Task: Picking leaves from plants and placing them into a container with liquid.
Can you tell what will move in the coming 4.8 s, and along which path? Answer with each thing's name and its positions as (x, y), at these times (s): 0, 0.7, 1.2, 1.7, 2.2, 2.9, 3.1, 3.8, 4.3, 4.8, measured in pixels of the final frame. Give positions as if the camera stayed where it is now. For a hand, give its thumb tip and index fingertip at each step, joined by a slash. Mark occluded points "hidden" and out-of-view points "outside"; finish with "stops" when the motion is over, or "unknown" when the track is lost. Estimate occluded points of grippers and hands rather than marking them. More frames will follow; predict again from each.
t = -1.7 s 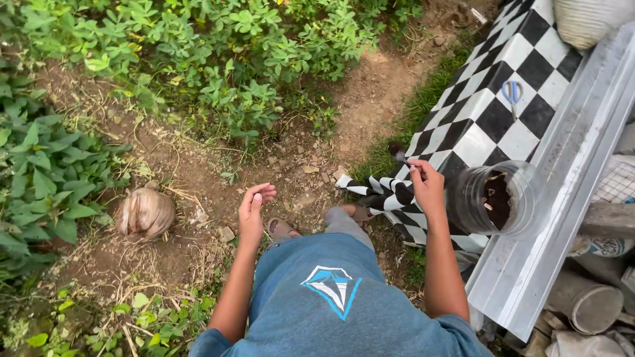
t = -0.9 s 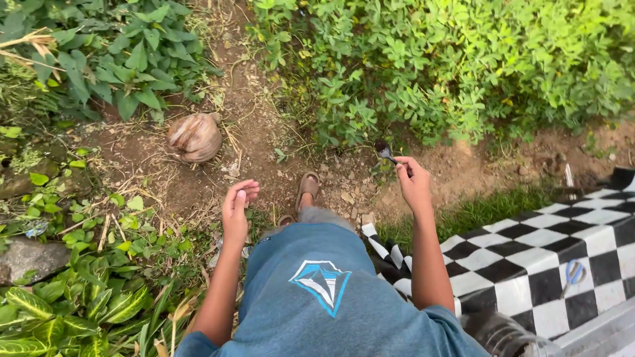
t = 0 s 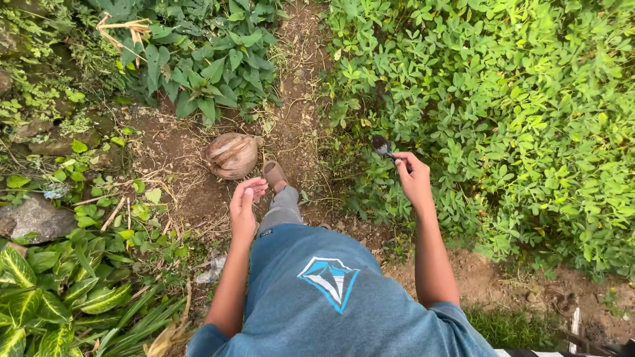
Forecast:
black plastic spoon: (388, 153) (378, 26) outside outside outside outside outside outside outside outside
left hand: (249, 187)/(259, 179) (230, 25)/(243, 24) outside outside outside outside outside outside outside outside
right hand: (398, 160)/(395, 154) (387, 34)/(385, 30) outside outside outside outside outside outside outside outside

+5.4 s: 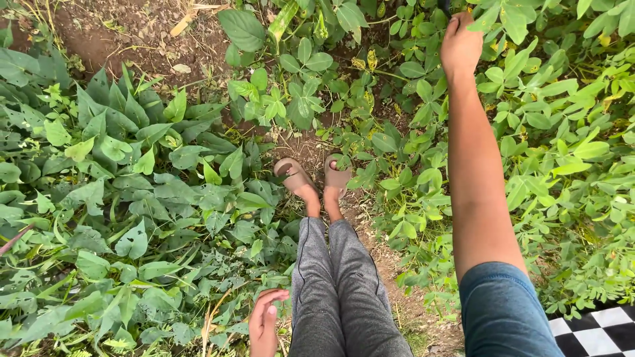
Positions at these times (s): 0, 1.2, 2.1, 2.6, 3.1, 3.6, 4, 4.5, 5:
black plastic spoon: (447, 8) outside outside outside outside outside outside outside outside
left hand: (273, 305)/(281, 293) outside outside outside outside outside outside outside outside
right hand: (455, 16)/(456, 17) outside outside outside outside outside outside outside outside

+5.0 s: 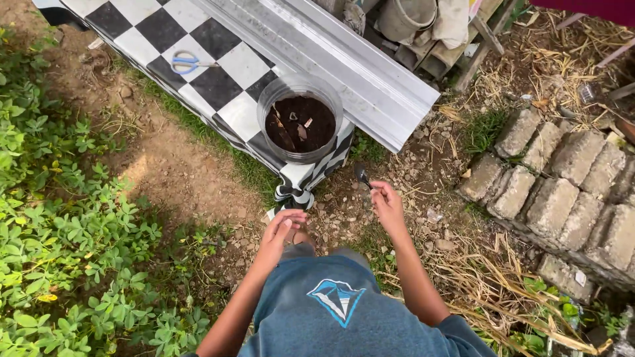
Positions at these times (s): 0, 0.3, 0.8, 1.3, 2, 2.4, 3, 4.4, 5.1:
black plastic spoon: (365, 180) (362, 141) (310, 92) (292, 122) (289, 129) (291, 105) (273, 108) outside outside
left hand: (288, 220)/(301, 213) (281, 184)/(292, 179) (283, 151)/(290, 146) (284, 166)/(280, 158) (272, 168)/(270, 160) (272, 151)/(271, 142) (271, 202)/(267, 191) outside outside
right hand: (374, 191)/(369, 183) (370, 151)/(367, 146) (324, 89)/(319, 86) (298, 115)/(296, 117) (296, 124)/(293, 125) (300, 100)/(296, 101) (285, 102)/(279, 101) outside outside

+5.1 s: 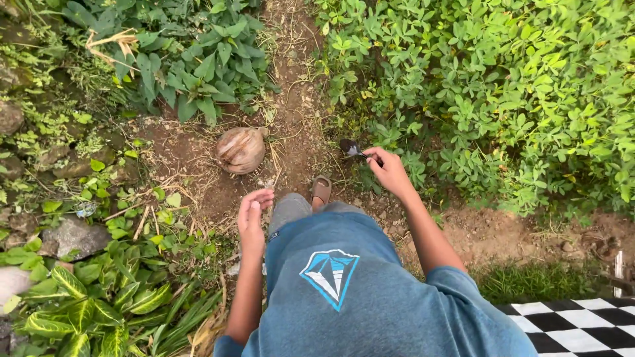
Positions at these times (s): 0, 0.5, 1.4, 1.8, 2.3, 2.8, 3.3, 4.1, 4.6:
black plastic spoon: (357, 152) (350, 84) (364, 77) (368, 69) hidden hidden hidden (386, 93) (360, 184)
left hand: (257, 201)/(267, 191) (240, 108)/(253, 106) (281, 28)/(286, 32) (294, 57)/(299, 58) (288, 57)/(292, 60) (281, 64)/(284, 69) (283, 57)/(287, 64) (313, 16)/(321, 26) (361, 70)/(365, 84)
right hand: (369, 160)/(366, 153) (356, 94)/(355, 88) (365, 83)/(366, 80) (368, 72)/(369, 70) (383, 67)/(385, 66) (395, 54)/(396, 54) (378, 62)/(380, 62) (381, 103)/(386, 98) (348, 191)/(353, 188)

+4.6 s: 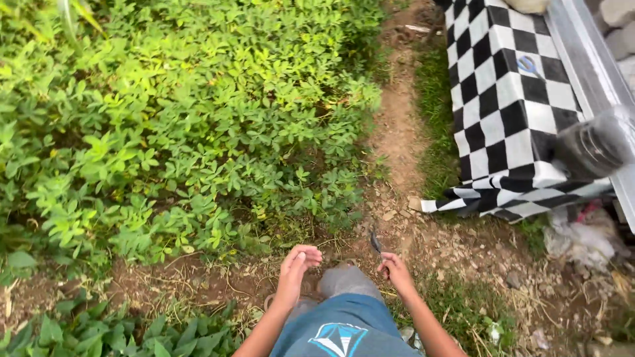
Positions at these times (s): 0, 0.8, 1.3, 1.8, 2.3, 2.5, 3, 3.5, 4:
black plastic spoon: (377, 247) (485, 228) (549, 243) (618, 191) outside outside outside (601, 124) (615, 117)
left hand: (301, 253)/(313, 249) (464, 201)/(470, 206) (541, 177)/(544, 186) (585, 111)/(587, 121) (600, 108)/(601, 117) (612, 101)/(612, 109) outside outside/(632, 93) (634, 92)/(632, 93)
right hand: (384, 260)/(380, 254) (487, 242)/(484, 236) (546, 252)/(546, 249) (614, 199)/(617, 197) outside outside outside (610, 125)/(607, 127) (623, 120)/(618, 119)

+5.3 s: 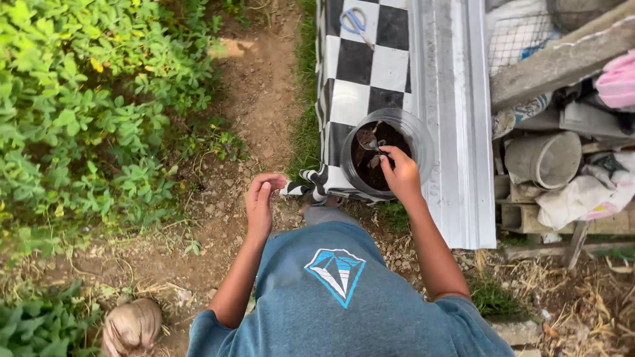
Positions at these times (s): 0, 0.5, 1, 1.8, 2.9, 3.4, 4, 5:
black plastic spoon: (375, 147) (254, 205) (167, 240) outside outside outside outside outside
left hand: (266, 183)/(277, 178) (173, 308)/(181, 295) outside outside outside outside outside outside
right hand: (382, 156)/(382, 147) (266, 212)/(264, 203) (179, 243)/(173, 235) outside outside outside outside outside

